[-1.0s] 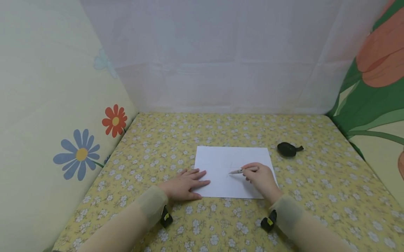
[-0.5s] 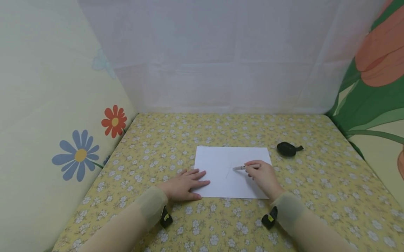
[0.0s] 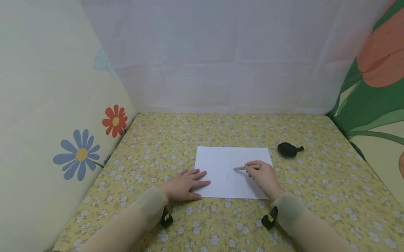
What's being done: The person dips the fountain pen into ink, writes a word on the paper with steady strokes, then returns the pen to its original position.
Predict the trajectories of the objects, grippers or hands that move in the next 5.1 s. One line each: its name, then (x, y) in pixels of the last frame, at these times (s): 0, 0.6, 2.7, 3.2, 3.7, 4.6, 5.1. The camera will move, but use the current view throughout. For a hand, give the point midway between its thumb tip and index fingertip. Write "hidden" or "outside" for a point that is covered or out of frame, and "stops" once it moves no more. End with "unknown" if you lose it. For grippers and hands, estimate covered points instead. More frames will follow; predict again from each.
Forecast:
slim beige fountain pen: (248, 167) (249, 169) (253, 174) (255, 175) (255, 175) (263, 167) (276, 162)
right hand: (238, 165) (239, 167) (244, 171) (246, 172) (246, 171) (256, 164) (270, 160)

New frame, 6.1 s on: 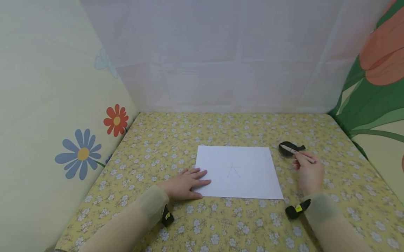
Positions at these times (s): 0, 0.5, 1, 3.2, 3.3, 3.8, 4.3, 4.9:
slim beige fountain pen: (297, 153) (302, 153) stops
right hand: (291, 151) (295, 150) (298, 150) (299, 155) (299, 156) (299, 159) stops

